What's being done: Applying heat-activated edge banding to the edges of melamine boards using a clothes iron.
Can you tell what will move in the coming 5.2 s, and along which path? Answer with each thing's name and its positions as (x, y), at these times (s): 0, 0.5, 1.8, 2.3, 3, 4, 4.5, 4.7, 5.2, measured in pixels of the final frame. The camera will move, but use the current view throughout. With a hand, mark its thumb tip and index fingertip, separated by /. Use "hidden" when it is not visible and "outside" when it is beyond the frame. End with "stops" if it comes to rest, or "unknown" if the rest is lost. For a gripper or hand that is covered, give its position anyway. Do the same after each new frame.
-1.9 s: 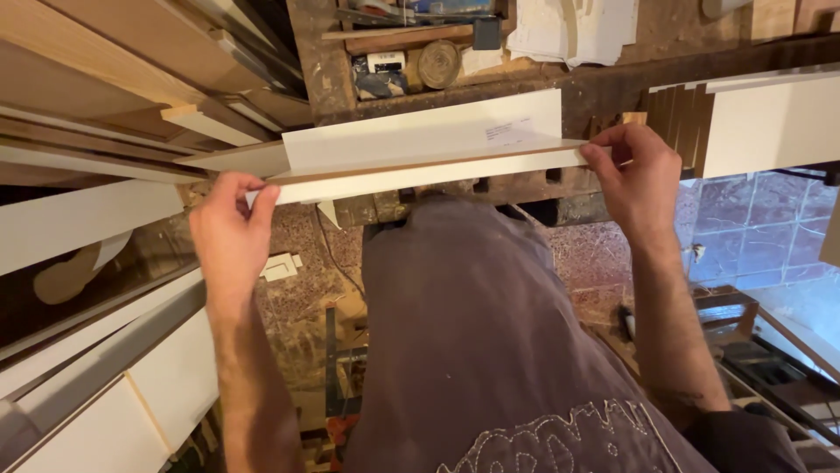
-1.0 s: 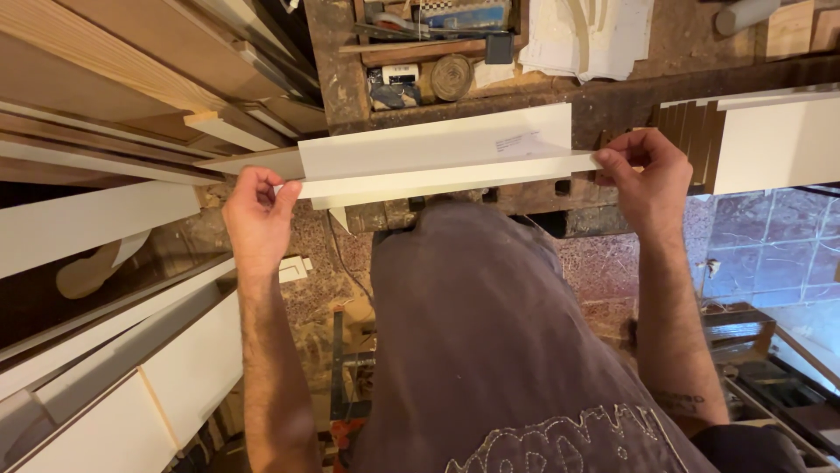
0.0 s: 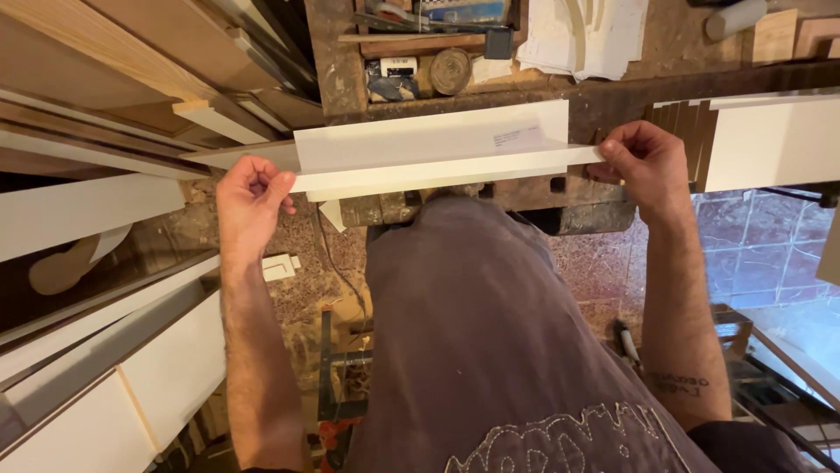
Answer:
white edge banding strip: (444, 168) (442, 169) (439, 172) (436, 167) (431, 166) (461, 177) (472, 178) stops
teal and white clothes iron: hidden hidden hidden hidden outside (173, 209) (204, 193) (212, 189) (224, 184)
left hand: (289, 176)/(284, 181) (281, 173)/(277, 183) (273, 174)/(276, 183) (276, 173)/(276, 180) outside (203, 222)/(205, 177) (238, 218)/(254, 179) (245, 217)/(260, 178) (258, 215)/(272, 176)
right hand: (600, 144)/(605, 150) (603, 142)/(614, 135) (374, 183)/(375, 184) (367, 176)/(366, 176) (371, 178)/(373, 176) (382, 186)/(387, 184) (386, 184)/(391, 186) (389, 182)/(393, 185) (394, 183)/(394, 181)

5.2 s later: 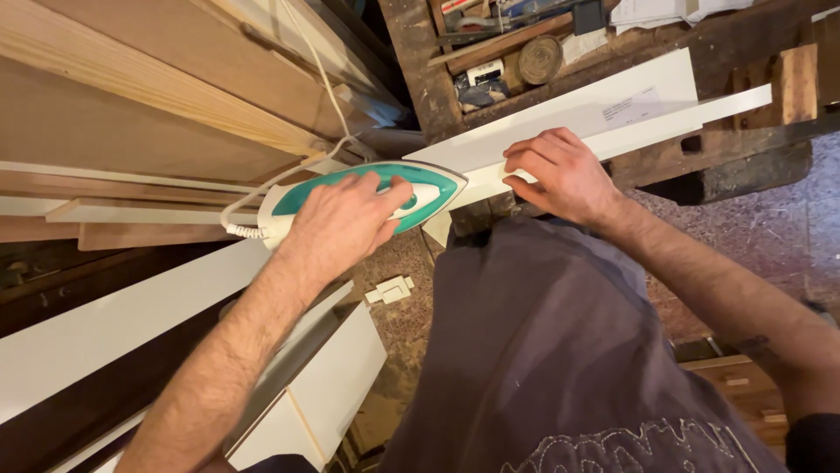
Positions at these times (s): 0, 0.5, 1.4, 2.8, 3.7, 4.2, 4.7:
white edge banding strip: (593, 147) (598, 143) (565, 155) (586, 154) (615, 143) (645, 130) (676, 120)
teal and white clothes iron: (364, 202) (378, 197) (408, 189) (450, 179) (495, 161) (533, 145) (578, 127)
left hand: (393, 225)/(400, 187) (411, 219)/(417, 181) (438, 212)/(447, 173) (481, 201)/(495, 162) (527, 184)/(542, 144) (564, 169)/(581, 127) (607, 152)/(633, 107)
right hand: (509, 172)/(510, 169) (522, 166)/(521, 167) (560, 158)/(565, 158) (595, 150)/(599, 149) (642, 134)/(645, 131) (685, 121)/(693, 117) (738, 103)/(747, 101)

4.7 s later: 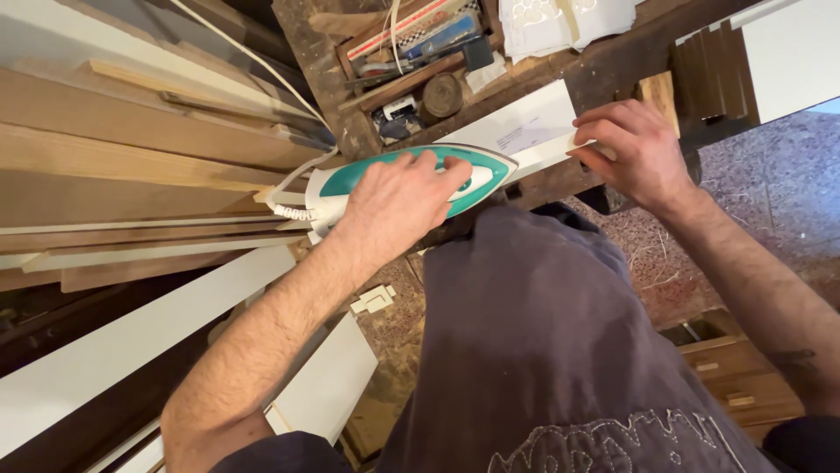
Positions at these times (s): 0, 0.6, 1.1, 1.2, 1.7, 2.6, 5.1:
white edge banding strip: (525, 159) (569, 141) (582, 125) (583, 122) (603, 119) hidden hidden
teal and white clothes iron: (409, 185) (459, 168) (478, 159) (479, 159) (494, 156) (565, 135) hidden
left hand: (442, 203)/(450, 167) (490, 185)/(503, 147) (509, 178)/(521, 134) (508, 177)/(518, 134) (523, 171)/(537, 129) (587, 156)/(595, 115) unknown
right hand: (575, 141)/(576, 142) (591, 141)/(602, 118) (591, 133)/(598, 105) (591, 131)/(598, 102) (605, 129)/(603, 104) (599, 122)/(602, 102) (610, 137)/(602, 112)

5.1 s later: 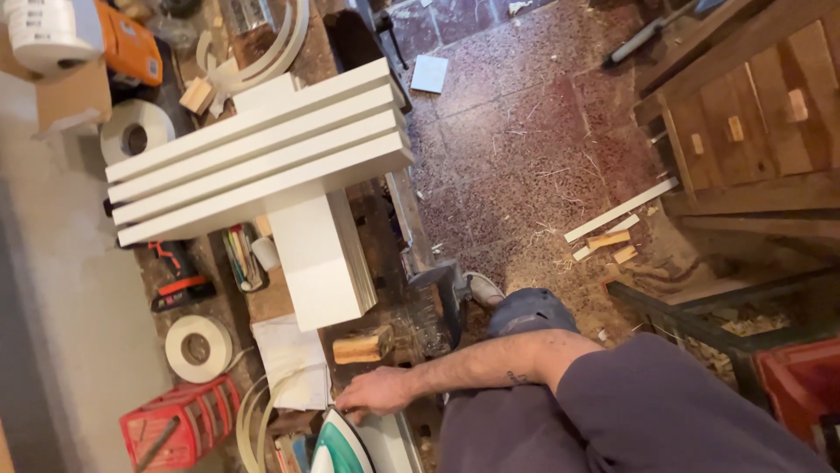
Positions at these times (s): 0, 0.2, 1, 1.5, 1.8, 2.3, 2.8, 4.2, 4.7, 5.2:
white edge banding strip: hidden hidden hidden (335, 424) (332, 442) outside outside outside stops
teal and white clothes iron: hidden (337, 462) outside outside outside outside outside outside outside outside
right hand: (353, 415)/(338, 414) (349, 421)/(336, 411) (352, 415)/(345, 408) (334, 427)/(330, 422) (337, 425)/(329, 429) (326, 451)/(323, 445) outside/(326, 460) outside/(337, 461) (340, 467)/(338, 452) (343, 466)/(339, 454)

